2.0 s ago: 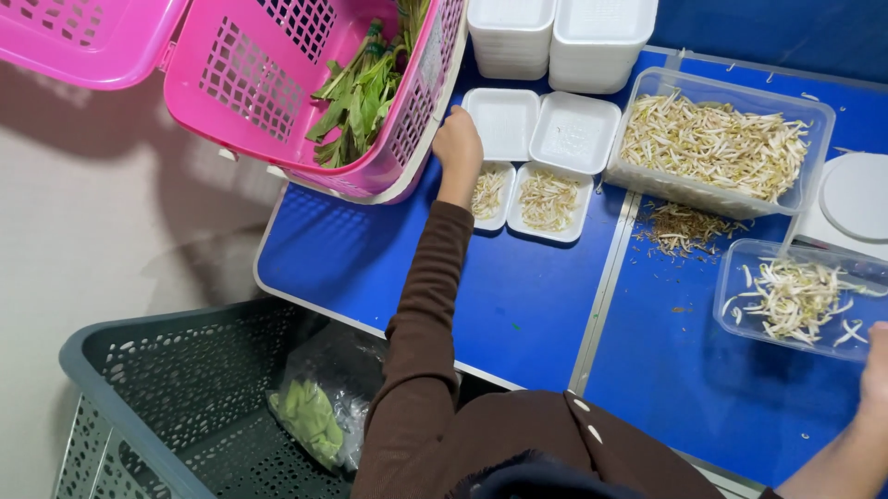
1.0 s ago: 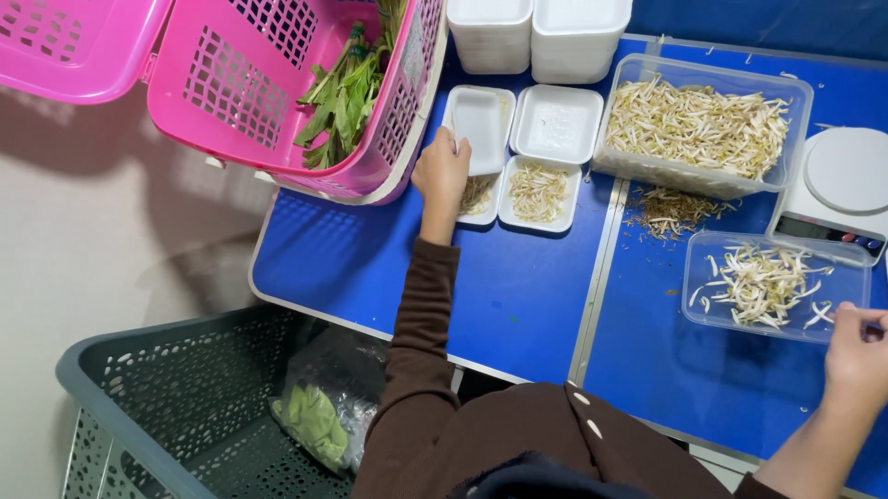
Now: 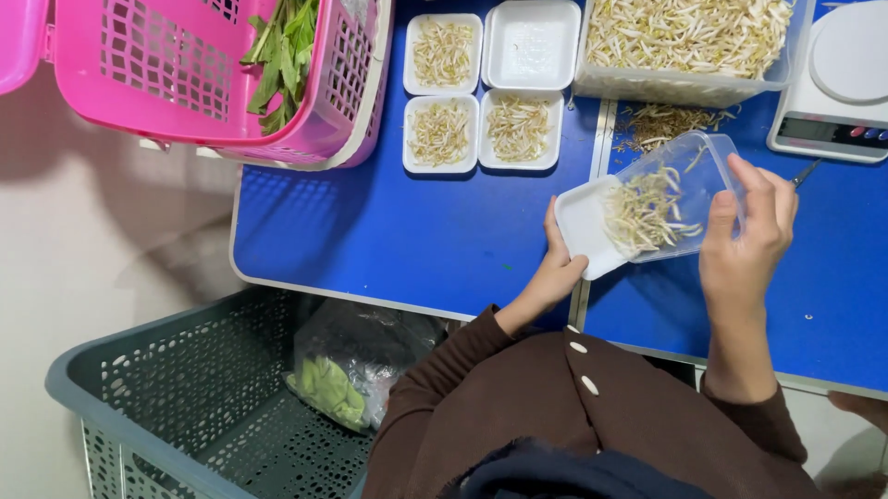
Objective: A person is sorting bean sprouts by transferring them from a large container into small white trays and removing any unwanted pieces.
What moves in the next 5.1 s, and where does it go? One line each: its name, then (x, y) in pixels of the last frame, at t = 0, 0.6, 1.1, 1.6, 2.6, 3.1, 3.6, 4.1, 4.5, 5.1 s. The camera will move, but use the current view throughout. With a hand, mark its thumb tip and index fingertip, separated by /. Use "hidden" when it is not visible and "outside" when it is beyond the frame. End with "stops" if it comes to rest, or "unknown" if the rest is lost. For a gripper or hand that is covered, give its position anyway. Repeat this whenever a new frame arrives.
small clear plastic container: (672, 198) (667, 168) (612, 177) (585, 158) (629, 147) (779, 135) outside (882, 56) (886, 42) outside
white foam tray: (599, 226) (603, 204) (611, 175) (612, 156) (619, 160) (610, 156) (623, 164) (627, 166) stops
portion of bean sprouts: (645, 212) (639, 186) (623, 176) (625, 149) (625, 156) (618, 155) (631, 164) (635, 164) stops
left hand: (580, 257)/(551, 200) (587, 237)/(555, 181) (606, 207)/(567, 154) (605, 190)/(570, 136) (599, 193)/(562, 142) (592, 189)/(556, 141) (603, 197)/(572, 144) (605, 195)/(576, 142) (606, 195)/(580, 143) (608, 192)/(586, 136)
right hand: (727, 191)/(732, 159) (719, 158)/(723, 127) (580, 193)/(596, 161) (540, 207)/(543, 181) (573, 196)/(572, 181) (874, 130)/(873, 115) outside outside outside (770, 151)/(775, 132)

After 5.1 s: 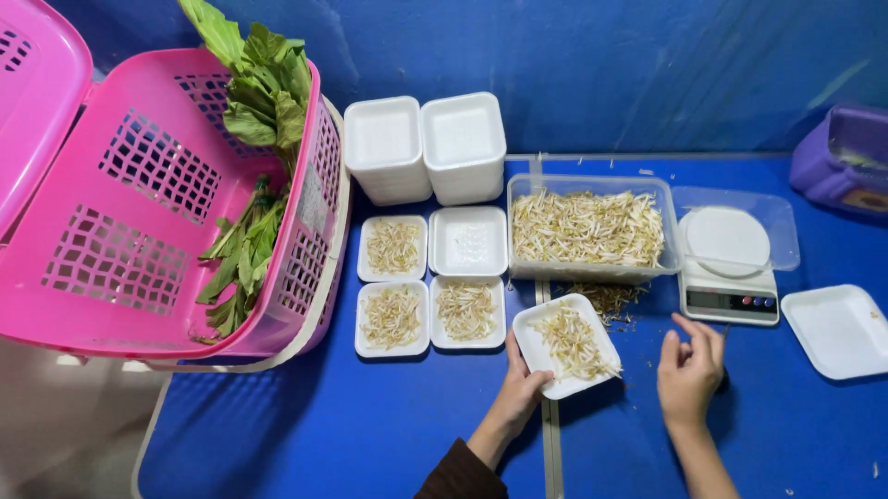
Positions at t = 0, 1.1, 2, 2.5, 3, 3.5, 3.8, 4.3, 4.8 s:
portion of bean sprouts: (573, 344) (579, 342) (564, 334) (564, 329) (560, 330) (561, 332) (569, 334) stops
right hand: (678, 331)/(677, 316) (634, 344)/(629, 332) (585, 356)/(583, 340) (607, 348)/(600, 337) (574, 351)/(568, 339) (567, 358)/(569, 357) (560, 355)/(555, 344) (555, 359)/(545, 346) (544, 367)/(540, 338)

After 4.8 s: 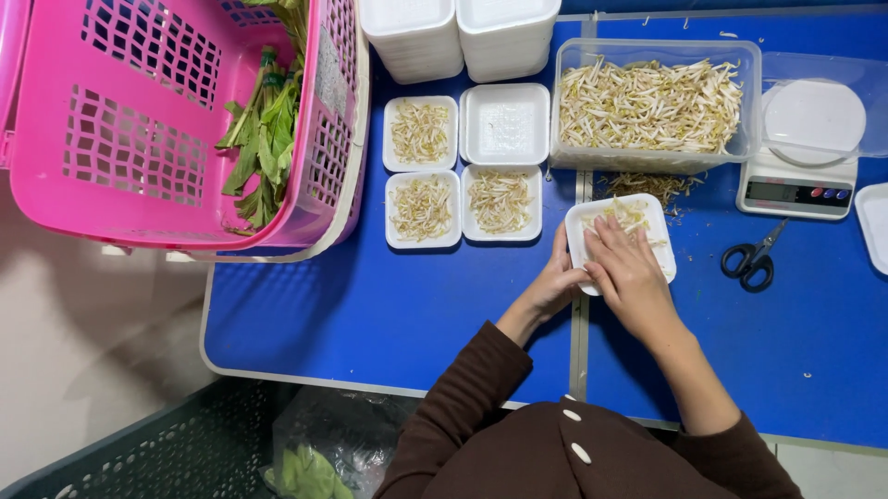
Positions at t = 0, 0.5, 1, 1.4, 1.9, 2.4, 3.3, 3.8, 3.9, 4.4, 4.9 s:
portion of bean sprouts: (617, 226) (603, 235) (612, 227) (606, 235) (609, 236) (608, 236) (607, 248) (606, 250) (607, 250) stops
right hand: (584, 263)/(582, 232) (602, 275)/(603, 220) (574, 290)/(574, 244) (620, 258)/(623, 223) (649, 264)/(658, 215) (618, 282)/(629, 220) (605, 255)/(615, 211) (606, 245)/(609, 213) (615, 239)/(621, 209) (619, 236)/(629, 230) (632, 234)/(624, 218)

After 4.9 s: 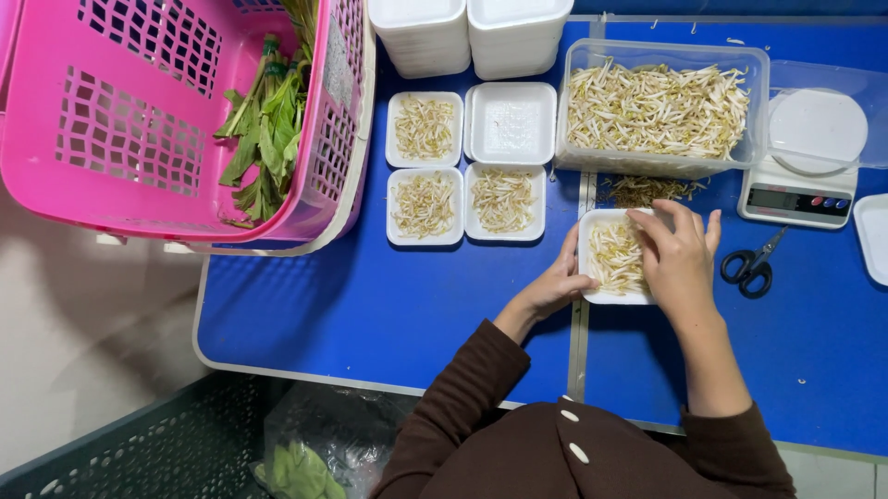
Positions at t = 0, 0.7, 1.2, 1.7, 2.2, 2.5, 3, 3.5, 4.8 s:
white foam tray: (627, 256) (624, 252) (622, 245) (530, 174) (423, 123) (422, 127) stops
portion of bean sprouts: (619, 255) (622, 250) (621, 244) (530, 172) (423, 123) (424, 127) stops
left hand: (597, 285)/(586, 218) (596, 280)/(586, 215) (563, 243)/(577, 207) (582, 246)/(585, 219) (585, 252)/(585, 226) (586, 251)/(587, 224) (585, 252)/(591, 230) (585, 251)/(591, 229) (599, 253)/(608, 230)
right hand: (640, 236)/(633, 219) (663, 227)/(667, 200) (658, 246)/(660, 221) (565, 175)/(573, 141) (441, 121)/(454, 105) (452, 119)/(460, 107) (514, 167)/(496, 150) (522, 166)/(505, 160) (680, 130)/(672, 107)

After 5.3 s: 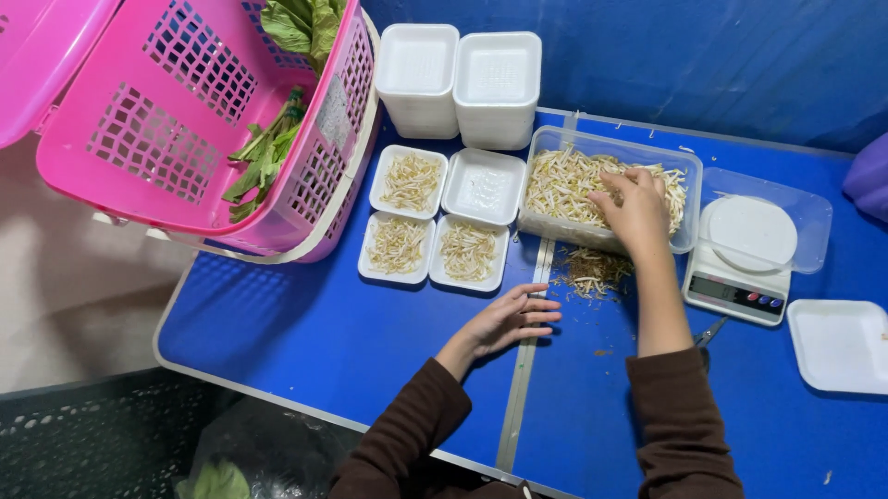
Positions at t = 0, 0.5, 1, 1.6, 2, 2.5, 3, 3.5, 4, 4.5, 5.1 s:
small handful of bean sprouts: hidden hidden hidden hidden (609, 204) (636, 198) (538, 315) (541, 314) (539, 313) (533, 304) (526, 306)
left hand: (528, 295)/(548, 287) (531, 289)/(556, 286) (524, 294)/(549, 287) (519, 300)/(540, 293) (522, 299)/(544, 294) (538, 290)/(565, 291) (543, 296)/(559, 296) (535, 294)/(566, 294) (533, 293)/(563, 295) (524, 287)/(552, 285) (523, 286)/(551, 281)
right hand: (592, 195)/(603, 177) (598, 202)/(609, 184) (583, 196)/(592, 176) (579, 216)/(579, 184) (609, 205)/(603, 198) (619, 192)/(625, 182) (535, 306)/(525, 293) (556, 304)/(556, 298) (555, 296)/(555, 292) (544, 308)/(538, 298) (524, 308)/(521, 298)

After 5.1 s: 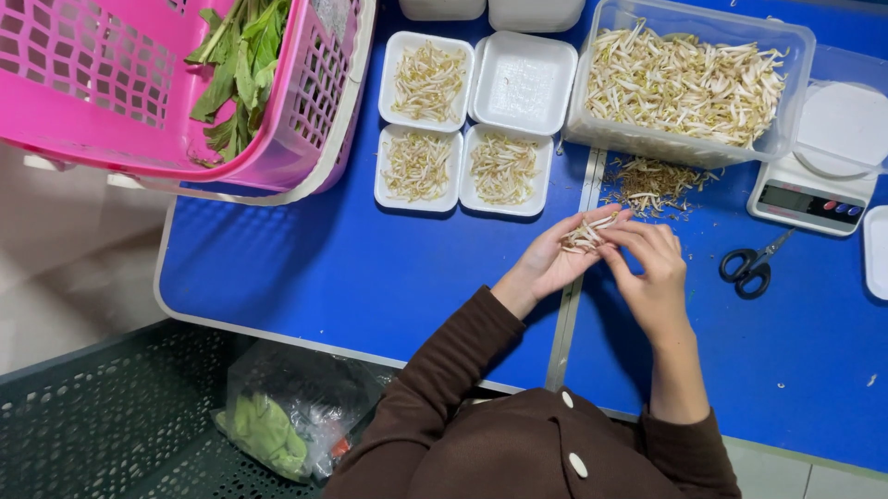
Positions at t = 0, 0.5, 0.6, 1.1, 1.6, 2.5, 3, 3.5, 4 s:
left hand: (584, 213)/(617, 206) (577, 208)/(616, 201) (579, 211)/(615, 206) (579, 213)/(613, 216) (577, 214)/(609, 217) (586, 213)/(614, 222) (597, 230)/(614, 221) stops
right hand: (600, 245)/(599, 234) (625, 225)/(638, 205) (608, 229)/(611, 217) (594, 230)/(591, 230) (592, 231)/(592, 234) (600, 229)/(598, 226) (599, 231)/(601, 228) stops

